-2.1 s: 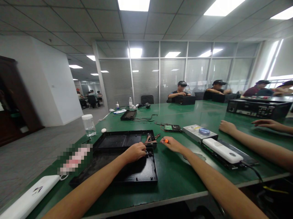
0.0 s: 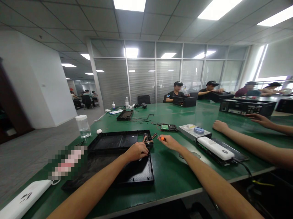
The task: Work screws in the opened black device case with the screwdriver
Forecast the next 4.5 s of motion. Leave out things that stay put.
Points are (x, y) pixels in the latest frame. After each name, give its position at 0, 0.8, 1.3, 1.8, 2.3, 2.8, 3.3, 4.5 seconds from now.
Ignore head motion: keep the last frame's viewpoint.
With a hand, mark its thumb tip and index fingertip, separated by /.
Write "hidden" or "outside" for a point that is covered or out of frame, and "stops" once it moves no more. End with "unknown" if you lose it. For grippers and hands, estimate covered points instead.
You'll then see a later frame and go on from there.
orange-handled screwdriver: (162, 138) (158, 142) (157, 144) (149, 144) (148, 143) (159, 134) (166, 129) hidden
black case panel with small circuit board: (115, 167) (115, 167) (115, 167) (115, 167) (115, 167) (115, 167) (115, 167) (131, 132)
black case panel with ribbon cables: (120, 141) (120, 141) (120, 141) (120, 141) (120, 141) (120, 141) (120, 141) (117, 149)
left hand: (148, 155)/(149, 156) (146, 155)/(146, 152) (146, 155)/(146, 152) (146, 155)/(146, 152) (145, 155)/(145, 152) (145, 153)/(146, 152) (149, 161)/(148, 157) (129, 161)/(130, 159)
right hand: (160, 141)/(160, 141) (164, 132)/(164, 137) (161, 137)/(162, 139) (144, 138)/(152, 136) (145, 138)/(152, 136) (166, 131)/(166, 136) (160, 132)/(162, 135) (155, 146)/(150, 141)

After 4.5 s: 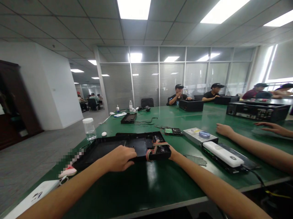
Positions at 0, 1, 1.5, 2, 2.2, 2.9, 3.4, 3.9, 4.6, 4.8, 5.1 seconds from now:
orange-handled screwdriver: hidden (165, 145) (165, 144) (166, 143) (166, 144) (166, 137) (165, 145) (164, 145) (155, 146) stops
black case panel with small circuit board: (135, 135) (131, 145) stops
black case panel with ribbon cables: (123, 151) (121, 168) (121, 171) stops
left hand: (133, 164)/(135, 161) (133, 153)/(133, 151) (137, 154)/(137, 156) (152, 155)/(155, 153) (153, 156)/(155, 156) stops
right hand: (158, 150)/(154, 144) (163, 148)/(167, 151) (163, 147)/(168, 151) (163, 146)/(168, 150) (163, 146)/(168, 150) (168, 144)/(168, 140) (169, 134)/(170, 138) (168, 137)/(168, 140) (149, 139)/(156, 139) (149, 140)/(154, 137) (150, 140)/(157, 139)

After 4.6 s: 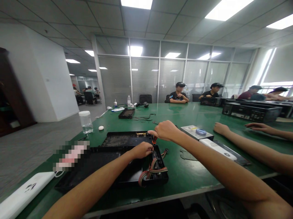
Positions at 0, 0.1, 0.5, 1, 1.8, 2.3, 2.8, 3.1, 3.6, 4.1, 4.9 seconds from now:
orange-handled screwdriver: (155, 141) (153, 141) (154, 141) (175, 130) (168, 162) (170, 187) (166, 155) (165, 143) (164, 140) stops
black case panel with small circuit board: (128, 140) (128, 140) (128, 140) (128, 140) (128, 140) (128, 139) (123, 148) (119, 167) (121, 166) stops
black case panel with ribbon cables: (118, 167) (118, 167) (118, 167) (118, 167) (118, 167) (126, 170) (124, 149) (122, 139) stops
left hand: (151, 152)/(152, 153) (151, 153)/(153, 153) (151, 153)/(153, 153) (152, 152)/(152, 152) (142, 141)/(137, 143) (136, 147)/(138, 146) (136, 168)/(137, 165) (132, 191)/(134, 190) (147, 160)/(150, 155) (148, 158)/(150, 160) (154, 149)/(153, 151)
right hand: (149, 134)/(156, 134) (149, 135)/(153, 132) (150, 135)/(156, 134) (180, 130)/(179, 134) (162, 165)/(165, 165) (178, 188)/(173, 185) unknown

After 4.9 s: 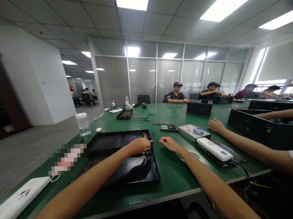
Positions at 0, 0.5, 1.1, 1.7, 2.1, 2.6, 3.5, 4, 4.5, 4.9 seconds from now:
orange-handled screwdriver: (163, 139) (164, 138) (161, 135) (161, 143) (161, 143) (161, 143) (161, 143) (155, 143) (151, 141) (154, 142)
right hand: (161, 141)/(163, 145) (161, 140)/(162, 143) (164, 136)/(165, 135) (165, 135)/(165, 139) (165, 136)/(166, 139) (165, 136)/(165, 140) (165, 137)/(165, 140) (156, 137)/(159, 138) (149, 137)/(152, 135) (152, 137)/(159, 138)

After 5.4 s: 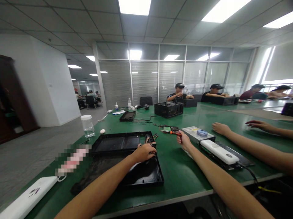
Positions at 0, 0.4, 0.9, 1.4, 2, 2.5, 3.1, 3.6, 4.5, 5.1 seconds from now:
orange-handled screwdriver: (172, 132) (173, 132) (169, 207) (151, 158) (168, 139) (161, 142) (166, 146) (162, 144) (161, 147) (164, 140)
black case panel with small circuit board: (121, 171) (121, 171) (126, 178) (127, 153) (130, 143) stops
black case panel with ribbon cables: (123, 142) (123, 142) (122, 143) (118, 142) (115, 172) (120, 171) (119, 168) (123, 163) (121, 170) (117, 171)
left hand: (154, 156)/(156, 155) (157, 161)/(157, 160) (129, 154)/(130, 149) (130, 151)/(132, 147) (122, 195)/(124, 192) (124, 194)/(122, 193) (125, 190)/(124, 188) (133, 148)/(134, 144) (139, 148)/(139, 149) (151, 152)/(152, 153)
right hand: (178, 131)/(177, 135) (168, 137)/(170, 137) (170, 198)/(170, 198) (155, 158)/(154, 156) (166, 141)/(166, 139) (158, 147)/(153, 144) (167, 151)/(169, 154) (160, 147)/(162, 151) (159, 152)/(164, 157) (160, 143)/(162, 148)

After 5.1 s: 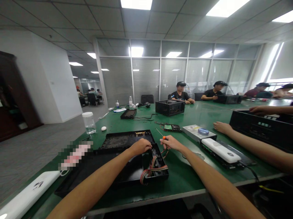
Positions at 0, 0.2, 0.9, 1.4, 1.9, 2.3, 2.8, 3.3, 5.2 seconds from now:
orange-handled screwdriver: (164, 137) (164, 137) (164, 139) (163, 141) (152, 140) (152, 139) (155, 139) (166, 127) hidden
black case panel with small circuit board: (128, 140) (128, 140) (128, 140) (128, 140) (128, 140) (128, 140) (128, 140) (128, 140) (125, 160)
left hand: (151, 149)/(152, 150) (152, 149)/(153, 150) (151, 152)/(152, 150) (151, 151)/(153, 151) (150, 152)/(152, 152) (150, 152)/(151, 152) (149, 151)/(151, 151) (150, 149)/(152, 149) (127, 181)/(128, 179)
right hand: (160, 140)/(162, 145) (161, 140)/(161, 144) (169, 132)/(169, 135) (167, 135)/(167, 138) (150, 135)/(152, 132) (149, 131)/(156, 131) (154, 132)/(159, 134) (172, 130)/(171, 133) unknown

